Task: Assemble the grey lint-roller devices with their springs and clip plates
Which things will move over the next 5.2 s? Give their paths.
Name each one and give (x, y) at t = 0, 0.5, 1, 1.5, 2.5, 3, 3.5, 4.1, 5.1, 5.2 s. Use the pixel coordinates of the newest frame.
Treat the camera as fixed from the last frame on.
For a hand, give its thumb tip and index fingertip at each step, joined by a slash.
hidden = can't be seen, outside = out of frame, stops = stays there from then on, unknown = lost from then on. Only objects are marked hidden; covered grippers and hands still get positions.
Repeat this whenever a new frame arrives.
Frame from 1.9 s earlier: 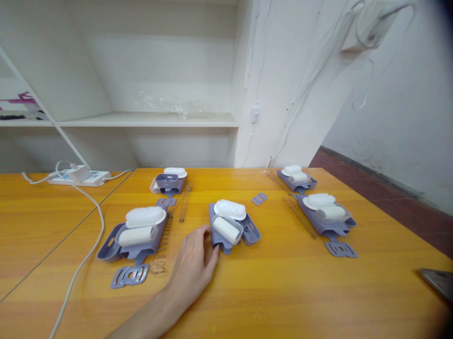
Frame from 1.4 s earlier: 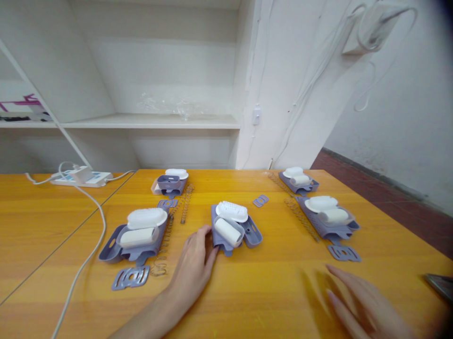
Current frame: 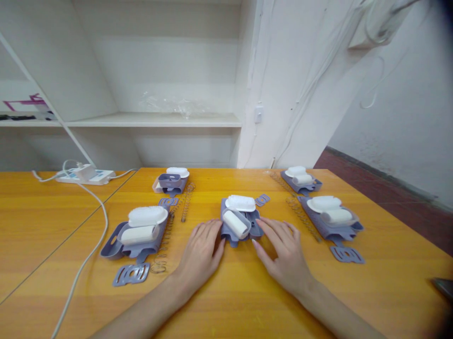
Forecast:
white lint roll: (236, 223) (235, 224) (223, 239) (207, 227) (209, 226) (211, 226) (211, 227) (212, 227) (210, 236) (210, 237)
white oval brush: (240, 202) (240, 202) (240, 202) (239, 203) (266, 203) (268, 217) (266, 218) (270, 221) stops
clear plastic roller cover: (242, 220) (238, 219) (229, 234) (210, 227) (210, 220) (211, 219) (210, 219) (211, 218) (211, 225) (212, 225)
left hand: (221, 241)/(225, 223) (221, 242)/(227, 225) (218, 242)/(221, 220) (195, 231)/(206, 209) (213, 232)/(213, 217) (216, 235)/(216, 221) (217, 235)/(215, 219) (215, 235)/(217, 218) (219, 237)/(217, 224) (221, 239)/(217, 226)
right hand: (259, 242)/(256, 223) (241, 236)/(238, 222) (235, 253)/(232, 229) (242, 210)/(239, 198) (261, 207)/(266, 195) (266, 220)/(269, 210) (264, 222)/(264, 209) (244, 329)/(243, 331) (261, 297)/(248, 291) (263, 287)/(253, 285)

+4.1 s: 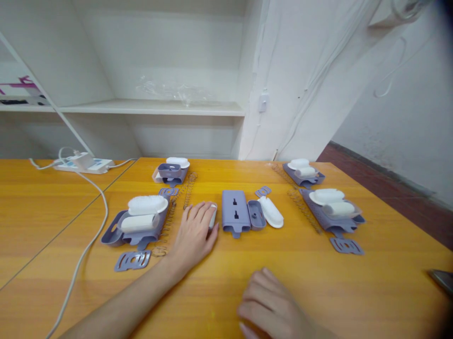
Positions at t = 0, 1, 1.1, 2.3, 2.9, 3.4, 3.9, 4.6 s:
white lint roll: (212, 218) (211, 226) (211, 227) (212, 225) (215, 218) stops
left hand: (215, 225)/(218, 209) (220, 227)/(218, 215) (222, 229)/(218, 216) (217, 220)/(215, 221) (221, 216)/(217, 218) (221, 217)/(218, 219) (220, 219)/(219, 219) (219, 215)/(216, 215)
right hand: (244, 315)/(242, 316) (261, 285)/(249, 279) (264, 275)/(253, 274) (240, 240)/(231, 231) stops

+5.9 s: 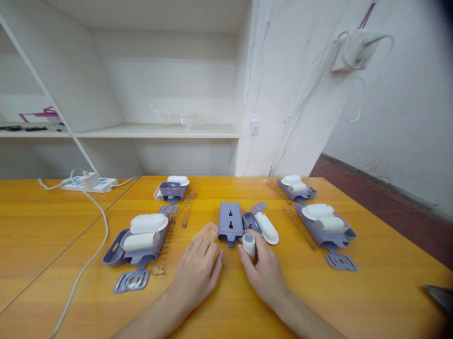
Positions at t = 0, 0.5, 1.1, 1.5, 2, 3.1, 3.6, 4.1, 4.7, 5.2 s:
grey lint-roller body: (230, 221) (226, 216) (226, 220) (223, 227) (223, 237) (226, 238) (224, 239) stops
white lint roll: (248, 246) (249, 244) (256, 232) (254, 234) (254, 235) (246, 238) (246, 240) stops
clear plastic roller cover: (209, 232) (204, 214) stops
left hand: (219, 255)/(220, 253) (226, 248)/(228, 224) (224, 242)/(221, 233) (222, 248)/(218, 237) (229, 254)/(212, 235) (225, 254)/(223, 229) (225, 254)/(221, 223) (225, 256)/(222, 225) (226, 258)/(218, 226) (228, 258)/(218, 226)
right hand: (244, 248)/(244, 233) (245, 242)/(243, 234) (252, 227)/(251, 225) (251, 229)/(253, 219) (254, 229)/(253, 222) (245, 232)/(243, 224) (237, 259)/(243, 223) (238, 258)/(243, 224) (232, 261)/(242, 223) (233, 260)/(242, 223)

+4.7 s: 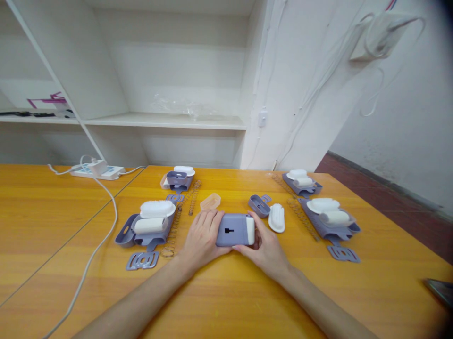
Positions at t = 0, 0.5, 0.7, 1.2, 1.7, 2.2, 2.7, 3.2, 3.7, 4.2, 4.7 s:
grey lint-roller body: (230, 230) (231, 230) (232, 230) (228, 222) (227, 222) (225, 220) (234, 228) (251, 223) (251, 231) (248, 217) (246, 218)
white lint roll: (250, 231) (250, 230) (251, 231) (246, 218) (245, 214) (241, 211) (227, 204) (228, 222) (229, 211) (230, 201) (225, 205)
left hand: (232, 244)/(225, 214) (233, 244)/(225, 214) (234, 244)/(226, 214) (233, 235)/(221, 206) (235, 240)/(222, 206) (232, 236)/(219, 204) (227, 233)/(231, 216) (218, 218)/(218, 221) (215, 219)/(214, 208) (209, 219)/(211, 204) (212, 221)/(215, 208)
right hand: (238, 246)/(248, 213) (239, 246)/(248, 212) (239, 245)/(247, 212) (243, 246)/(247, 214) (265, 229)/(252, 230) (262, 229)/(248, 231) (233, 259)/(244, 214) (256, 231)/(270, 210) (252, 239)/(258, 214) (254, 230)/(258, 219) (257, 227)/(260, 215)

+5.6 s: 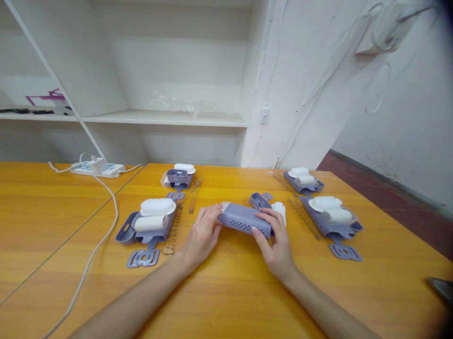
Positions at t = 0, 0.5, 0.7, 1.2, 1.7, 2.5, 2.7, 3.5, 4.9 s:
grey lint-roller body: (246, 219) (250, 218) (246, 220) (246, 220) (249, 221) (249, 222) (249, 222) (240, 225) (235, 214)
left hand: (215, 224)/(223, 210) (214, 217)/(217, 203) (217, 222)/(225, 208) (218, 224)/(226, 212) (216, 222)/(225, 209) (219, 227)/(230, 218) (219, 229)/(229, 221) (237, 246)/(216, 197) (226, 225)/(222, 207)
right hand: (256, 230)/(256, 216) (263, 227)/(264, 215) (258, 230)/(259, 217) (259, 230)/(260, 218) (264, 230)/(264, 218) (260, 233)/(260, 220) (258, 234)/(260, 220) (251, 232)/(252, 216) (267, 220)/(274, 205)

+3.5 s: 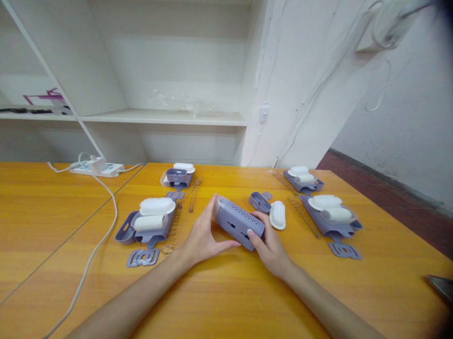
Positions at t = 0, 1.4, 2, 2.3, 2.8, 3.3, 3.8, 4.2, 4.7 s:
grey lint-roller body: (240, 224) (235, 213) (236, 213) (238, 214) (237, 221) stops
white oval brush: (277, 215) (277, 214) (280, 214) (278, 207) (253, 213) (251, 210) (249, 212) stops
left hand: (236, 245)/(216, 196) (226, 224)/(221, 206) (226, 224)/(222, 206) (227, 225)/(224, 207) (230, 228)/(228, 211) (230, 229)/(227, 212) (230, 228)/(228, 211) (230, 229)/(226, 208) (230, 229)/(224, 206)
right hand: (251, 231)/(252, 215) (267, 218)/(273, 204) (277, 218)/(278, 209) (281, 214)/(281, 203) (256, 224)/(251, 212) (255, 220)/(251, 209) (256, 220)/(248, 210) (255, 219)/(260, 207) (254, 223)/(256, 208)

